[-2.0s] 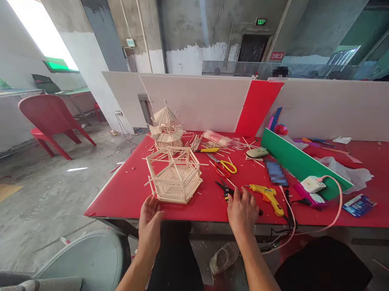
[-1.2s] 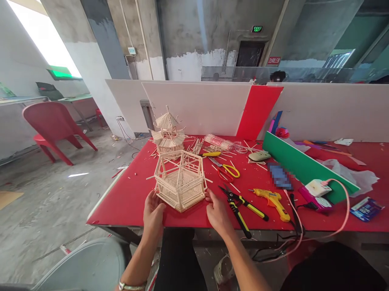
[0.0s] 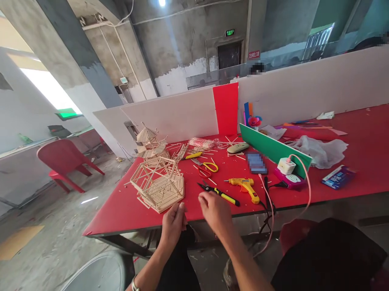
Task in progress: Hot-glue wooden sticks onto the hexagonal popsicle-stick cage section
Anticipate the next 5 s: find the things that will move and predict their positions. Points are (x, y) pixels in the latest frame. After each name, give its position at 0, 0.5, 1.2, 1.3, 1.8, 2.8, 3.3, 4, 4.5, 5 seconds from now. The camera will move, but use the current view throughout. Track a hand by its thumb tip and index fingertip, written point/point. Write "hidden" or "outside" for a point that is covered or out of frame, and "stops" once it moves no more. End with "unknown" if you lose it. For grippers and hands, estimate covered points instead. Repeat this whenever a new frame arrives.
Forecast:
thin wooden stick: hidden (205, 167) (195, 218) (187, 217) (159, 193) (155, 187) (155, 187) (157, 185) stops
left hand: (185, 203)/(187, 212) (183, 214)/(183, 228) (178, 222)/(184, 213) (173, 226)/(181, 221) (154, 214)/(156, 210) (147, 191)/(148, 190) (145, 190)/(148, 191) (145, 189)/(148, 190) (145, 189)/(148, 191) (149, 188)/(152, 185)
right hand: (202, 196)/(200, 197) (203, 174)/(206, 170) (206, 212)/(202, 214) (202, 209)/(199, 210) (167, 197)/(164, 191) (164, 183)/(160, 183) (164, 182)/(160, 183) (168, 178)/(167, 178) (168, 178)/(168, 178) (166, 178)/(166, 181)

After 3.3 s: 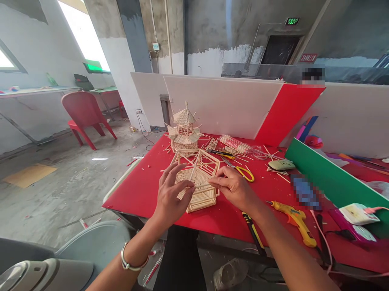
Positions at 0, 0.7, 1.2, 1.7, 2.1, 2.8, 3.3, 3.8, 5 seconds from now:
black and yellow wire cutters: (251, 222) (251, 222) (251, 222) (251, 222) (251, 222) (251, 222) (251, 222) (251, 222) (245, 246)
thin wooden stick: (202, 185) (205, 184) (206, 184) (215, 185) (231, 204) (238, 208) (239, 205) (234, 208) (259, 218)
left hand: (191, 186)/(193, 187) (191, 185)/(194, 187) (191, 184)/(194, 187) (208, 190)/(211, 187) (228, 210)/(227, 215) (228, 219)/(223, 233) (231, 220)/(225, 233) (224, 218)/(222, 232) (254, 225)/(245, 239)
right hand: (214, 183)/(207, 181) (220, 179)/(216, 178) (219, 179)/(216, 179) (224, 181)/(220, 184) (240, 205)/(232, 205) (249, 226)/(263, 211) (242, 183)/(244, 177) (242, 214)/(256, 200) (252, 288)/(240, 231)

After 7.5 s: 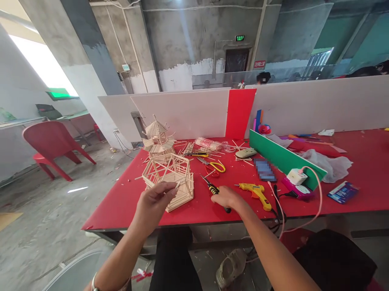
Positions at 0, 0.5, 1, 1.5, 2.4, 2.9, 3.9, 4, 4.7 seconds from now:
black and yellow wire cutters: (215, 191) (213, 193) (222, 194) stops
thin wooden stick: (177, 185) (160, 171) (160, 171) (154, 170) (160, 175) hidden hidden hidden hidden
yellow hot glue gun: (257, 192) (257, 192) (247, 188) (264, 187) (215, 185) (216, 193) (211, 193) (210, 193) (194, 183)
left hand: (177, 190)/(177, 189) (164, 171)/(162, 173) (164, 162)/(160, 169) (159, 169)/(155, 172) (165, 176)/(166, 180) (173, 181)/(169, 184) (173, 182)/(171, 186) (173, 183)/(172, 186) (169, 174)/(167, 179)
right hand: (216, 200)/(218, 200) (211, 193)/(215, 186) (235, 185)/(236, 182) (260, 195)/(260, 195) (198, 193)/(210, 195) (204, 201)/(214, 201) (201, 201)/(211, 202) (201, 201)/(211, 201) (190, 193)/(199, 188)

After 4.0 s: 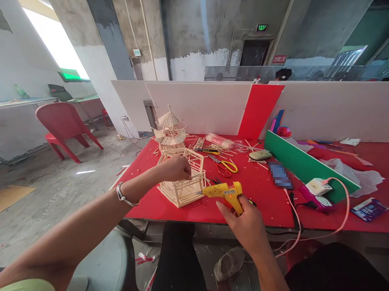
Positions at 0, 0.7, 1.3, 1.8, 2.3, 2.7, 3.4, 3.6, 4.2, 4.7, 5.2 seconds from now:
thin wooden stick: hidden hidden hidden hidden (231, 208) (222, 207) (214, 203) (222, 206) (225, 212) (218, 211) (220, 212)
yellow hot glue gun: (226, 193) (209, 181) (264, 186) (263, 185) (263, 190) stops
scissors with red and yellow handles: (224, 166) (224, 166) (224, 166) (224, 166) (224, 166) (222, 164) (239, 177) (245, 223) (256, 229) (241, 230) (244, 232)
left hand: (189, 178)/(187, 182) (187, 169)/(184, 174) (207, 212)/(208, 216) (220, 211)/(221, 216) (238, 210)/(229, 210) (230, 205)/(223, 206) (218, 205)/(216, 204) (226, 209)/(224, 209) (228, 216)/(227, 223) (224, 214)/(223, 223) (221, 213)/(222, 219)
right hand: (220, 202)/(228, 202) (207, 192)/(215, 187) (259, 195)/(266, 198) (266, 193)/(269, 192) (242, 197)/(242, 190) (225, 170)/(226, 166) (237, 182)/(239, 173) (247, 236)/(245, 209) (265, 244)/(264, 219) (258, 243)/(252, 218) (256, 242)/(245, 217)

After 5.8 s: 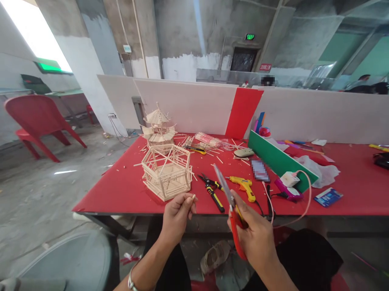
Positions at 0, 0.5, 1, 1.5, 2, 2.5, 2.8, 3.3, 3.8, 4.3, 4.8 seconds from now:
thin wooden stick: (193, 198) (190, 195) (187, 195) (162, 194) (143, 165) (153, 151) (157, 155) (156, 156) (158, 156) (160, 154) (164, 155)
yellow hot glue gun: (244, 185) (244, 185) (243, 184) (243, 184) (251, 179) (192, 173) (187, 173) (187, 173) (187, 173) (191, 172) (196, 171)
scissors with red and yellow handles: (234, 209) (228, 206) (223, 170) (215, 165) stops
left hand: (194, 196)/(196, 203) (193, 198)/(194, 198) (187, 198)/(189, 197) (162, 187)/(164, 191) (147, 166)/(146, 163) (156, 152)/(155, 154) (157, 152)/(157, 155) (157, 155)/(157, 158) (159, 156)/(159, 158) (161, 157)/(162, 159) (165, 157)/(166, 160)
right hand: (230, 215)/(224, 193) (228, 212)/(222, 190) (222, 171)/(222, 163) (241, 188)/(249, 187) (250, 193)/(253, 190) (183, 186)/(197, 182) (188, 180)/(195, 176) (191, 181)/(195, 175) (192, 181)/(196, 175) (195, 181)/(199, 175) (200, 180)/(204, 175)

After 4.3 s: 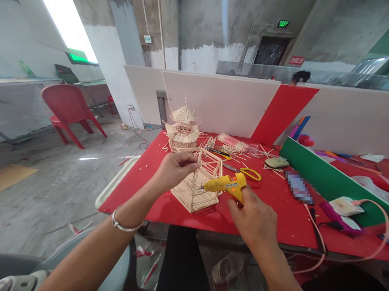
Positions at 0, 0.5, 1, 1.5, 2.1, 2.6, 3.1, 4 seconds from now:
thin wooden stick: (199, 162) (203, 163) (208, 162) (214, 164) (216, 174) (217, 176) (218, 180) (218, 180)
yellow hot glue gun: (229, 185) (235, 184) (246, 182) (254, 179) (259, 179) (288, 197) (291, 202) (319, 208)
left hand: (201, 166)/(200, 167) (205, 166)/(204, 169) (209, 166)/(207, 169) (214, 168)/(212, 172) (212, 175)/(214, 179) (211, 178)/(211, 181) (212, 180)/(211, 185) (213, 181)/(210, 187)
right hand: (235, 197)/(239, 190) (241, 197)/(244, 190) (248, 195)/(252, 189) (255, 194)/(260, 190) (253, 194)/(260, 192) (285, 202)/(284, 207) (289, 205)/(298, 206) (272, 199)/(274, 192)

